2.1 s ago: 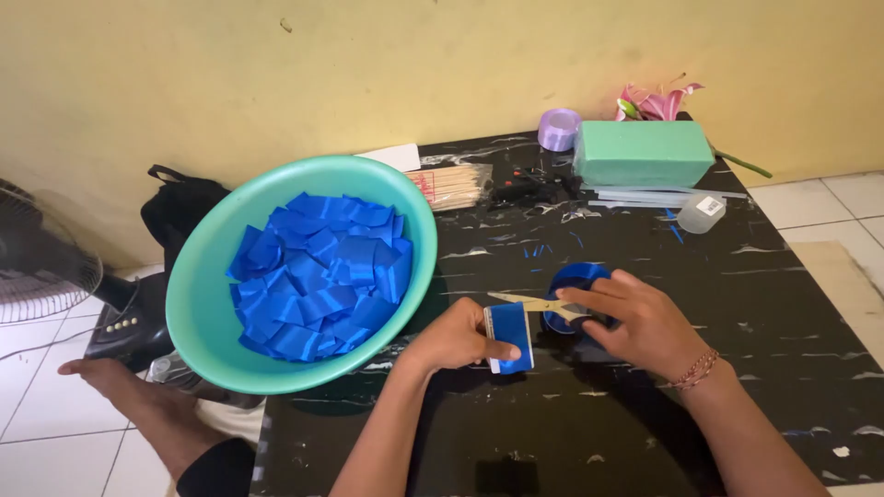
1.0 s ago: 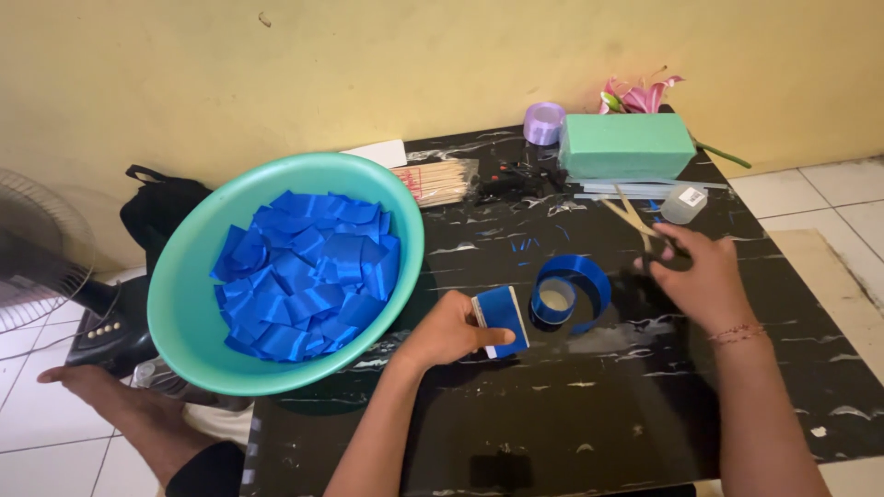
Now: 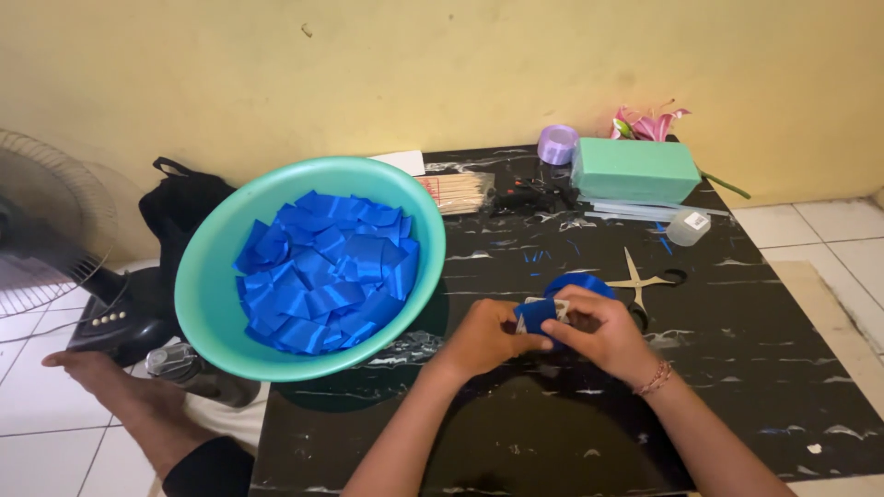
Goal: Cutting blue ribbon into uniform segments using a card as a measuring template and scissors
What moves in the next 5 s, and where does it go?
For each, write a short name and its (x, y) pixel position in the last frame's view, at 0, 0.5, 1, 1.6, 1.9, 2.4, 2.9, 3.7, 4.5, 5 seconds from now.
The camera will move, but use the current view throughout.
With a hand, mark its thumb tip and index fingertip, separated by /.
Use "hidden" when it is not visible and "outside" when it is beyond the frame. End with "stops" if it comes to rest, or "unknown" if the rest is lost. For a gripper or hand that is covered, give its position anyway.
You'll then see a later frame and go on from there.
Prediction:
white printed card: (539, 318) (524, 298) (509, 281) (491, 283) (489, 282) (502, 284) (498, 276) (544, 272) (540, 280) (539, 277)
roll of blue ribbon: (572, 289) (572, 289) (572, 289) (572, 289) (572, 289) (560, 313) (558, 331) (562, 343) (559, 354) (555, 351)
cut blue ribbon segments: (537, 316) (552, 264) (340, 280) hidden hidden hidden hidden hidden hidden hidden
left hand: (545, 341)/(523, 346) (535, 317)/(525, 322) (503, 295)/(495, 293) (499, 295)/(499, 285) (495, 292)/(497, 280) (503, 292)/(509, 284) (512, 289)/(505, 271) (549, 280)/(544, 264) (550, 290)/(548, 284) (548, 287)/(546, 280)
right hand: (543, 330)/(550, 330) (550, 261)/(556, 262) (342, 297)/(338, 277) (649, 275)/(604, 276) (628, 324)/(619, 324) (658, 232)/(636, 222) (544, 297)/(545, 281) (557, 296)/(563, 289) (553, 301)/(557, 306) (551, 302)/(556, 308)

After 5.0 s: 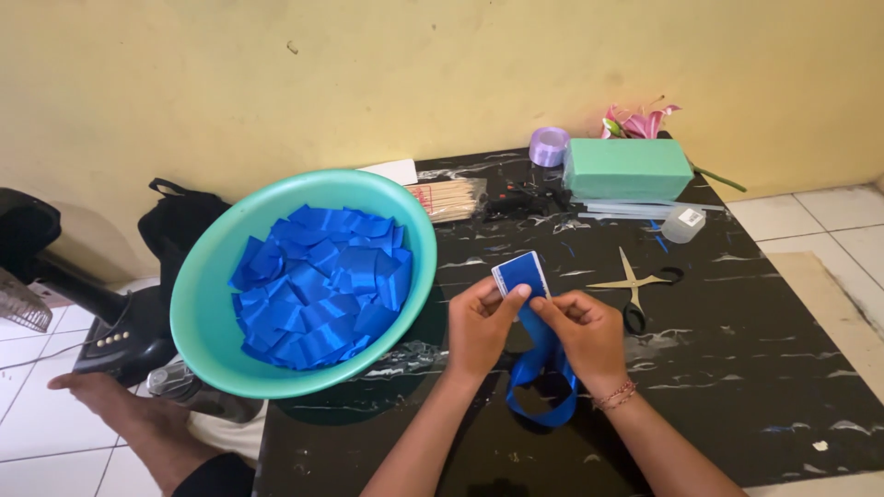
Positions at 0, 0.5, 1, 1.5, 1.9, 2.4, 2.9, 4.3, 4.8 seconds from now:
white printed card: (521, 280) (520, 281) (521, 282) (516, 281) (471, 267) (481, 273) (536, 334) (541, 289) (538, 290)
roll of blue ribbon: (544, 353) (542, 356) (542, 357) (540, 359) (531, 358) (517, 351) (538, 337) (537, 348) (531, 347)
left hand: (530, 290)/(528, 283) (524, 291)/(528, 287) (525, 290)/(528, 291) (521, 287)/(521, 289) (471, 267)/(473, 265) (483, 272)/(475, 254) (544, 331)/(512, 251) (528, 306)/(527, 297) (527, 307)/(524, 299)
right hand: (536, 305)/(541, 310) (533, 303)/(540, 311) (534, 305)/(540, 311) (527, 309)/(534, 312) (512, 335)/(519, 320) (517, 337)/(522, 330) (558, 310)/(561, 307) (551, 321)/(552, 319) (546, 325)/(549, 327)

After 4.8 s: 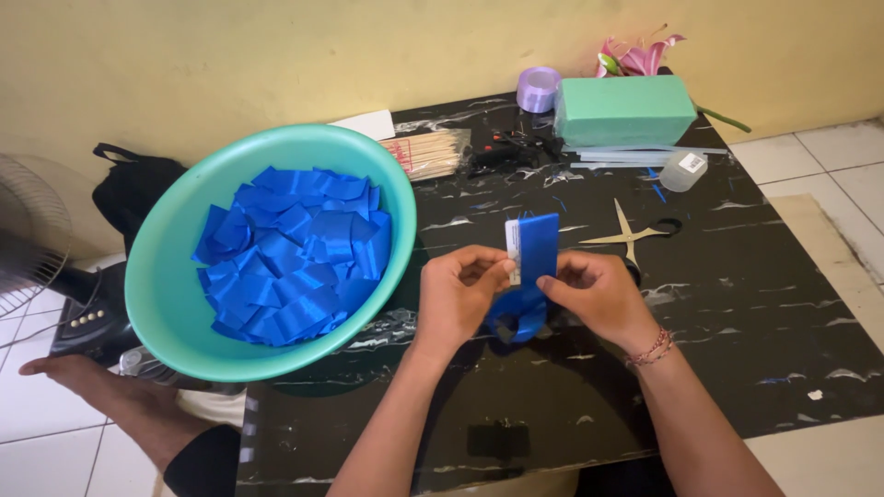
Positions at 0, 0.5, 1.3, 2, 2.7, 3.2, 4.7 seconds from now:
black-handled scissors: (631, 239) (631, 239) (631, 239) (626, 236) (652, 256) (508, 355) (503, 305)
white printed card: (526, 251) (524, 251) (514, 264) (482, 252) (468, 240) (458, 240) (469, 247)
roll of blue ribbon: (519, 312) (527, 317) (545, 333) (548, 281) stops
left hand: (515, 269)/(511, 261) (509, 270)/(509, 263) (533, 290)/(526, 290) (505, 273)/(505, 272) (488, 254)/(491, 255) (480, 253)/(478, 260) (491, 256)/(488, 278)
right hand: (536, 288)/(539, 289) (539, 292)/(542, 297) (541, 302)/(547, 304) (628, 267)/(634, 230) (668, 291)/(670, 278) (510, 399)/(489, 361) (489, 335)/(482, 298)

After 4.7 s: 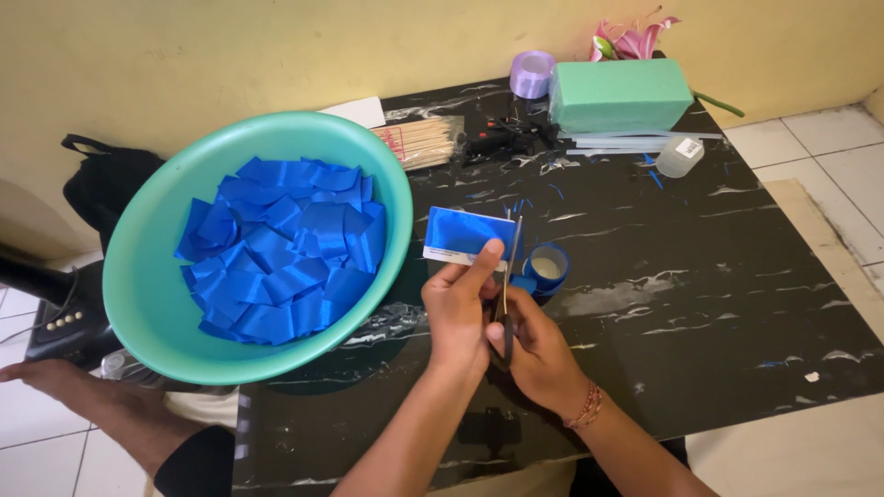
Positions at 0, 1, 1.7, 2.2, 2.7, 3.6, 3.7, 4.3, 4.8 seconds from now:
black-handled scissors: (504, 301) (504, 302) (585, 217) (581, 225) (577, 226) (581, 227) (578, 228) (565, 247) (565, 252)
white printed card: (467, 240) (465, 241) (478, 236) (493, 262) (498, 264) (497, 265) (498, 266) (510, 281) (519, 286)
cut blue ribbon segments: hidden (467, 233) (484, 229) (501, 257) (505, 261) (506, 262) (506, 263) (520, 276) (529, 282)
left hand: (491, 249)/(487, 273) (487, 248)/(486, 272) (509, 251)/(494, 268) (516, 288)/(503, 290) (519, 293)/(506, 290) (519, 293)/(506, 294) (520, 293)/(508, 293) (522, 312)/(512, 305) (529, 316)/(520, 308)
right hand: (489, 332)/(482, 293) (487, 333)/(486, 306) (560, 249)/(575, 201) (590, 260)/(585, 208) (589, 259)/(582, 212) (590, 259)/(585, 212) (589, 261)/(582, 213) (585, 273)/(573, 233) (586, 276)/(569, 235)

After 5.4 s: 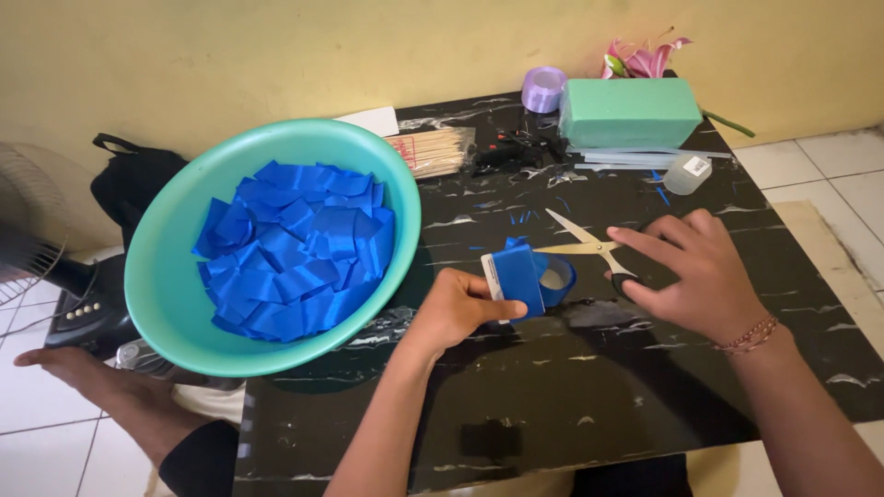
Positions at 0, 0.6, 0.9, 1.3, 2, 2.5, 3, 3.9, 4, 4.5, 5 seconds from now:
black-handled scissors: (604, 248) (594, 257) (579, 263) (570, 263) (576, 265) (578, 269) (581, 272) (633, 270) (629, 279) stops
white printed card: (510, 284) (511, 285) (522, 297) (522, 299) (523, 298) (523, 300) (523, 300) (517, 280) (524, 279) (518, 274) (497, 227)
cut blue ribbon segments: (518, 280) (519, 282) (530, 293) (532, 296) (531, 295) (531, 297) (531, 298) (528, 274) (535, 273) (544, 267) (338, 251)
left hand: (518, 314)/(516, 307) (520, 314)/(517, 309) (526, 324)/(520, 322) (527, 328)/(524, 324) (527, 328)/(524, 324) (525, 329)/(522, 327) (525, 329)/(519, 331) (529, 309)/(527, 304) (534, 310)/(534, 301) (542, 312)/(534, 308) (491, 279)/(485, 289)
right hand: (627, 275)/(612, 233) (619, 280)/(602, 240) (611, 286)/(587, 246) (602, 286)/(576, 246) (615, 286)/(583, 249) (617, 287)/(586, 256) (621, 287)/(589, 260) (647, 299)/(638, 242) (612, 262)/(614, 241) (539, 276)/(548, 285) (337, 261)/(340, 233)

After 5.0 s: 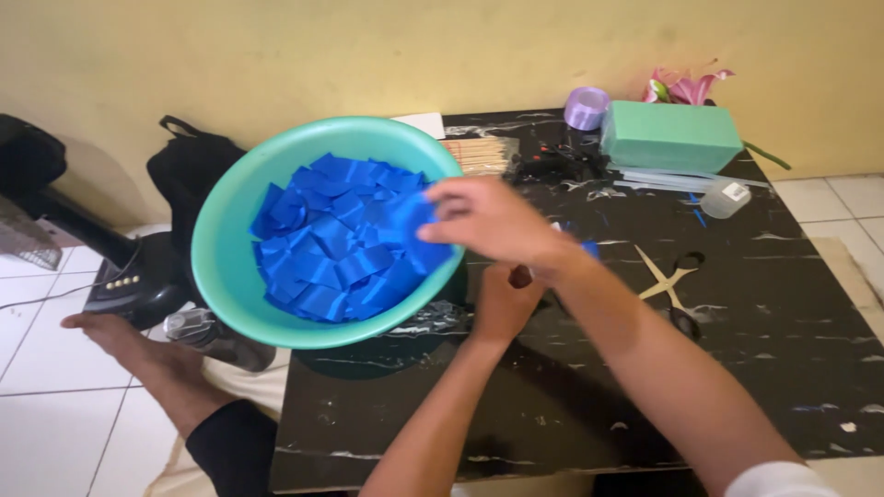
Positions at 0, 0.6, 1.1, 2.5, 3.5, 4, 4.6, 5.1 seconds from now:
white printed card: (555, 229) (519, 239) (526, 247) (535, 240) (557, 221) stops
roll of blue ribbon: (587, 253) (587, 253) (601, 288) (612, 287) (603, 265) stops
left hand: (544, 278)/(538, 287) (525, 254)/(518, 248) (536, 255)/(532, 256) (543, 249)/(536, 237) (550, 219)/(554, 215) (548, 220)/(553, 220) (555, 222)/(555, 219) (558, 222)/(558, 217)
right hand: (421, 241)/(421, 216) (508, 172)/(494, 156) (574, 288)/(577, 256) (559, 267)/(561, 280) (553, 254)/(554, 270) stops

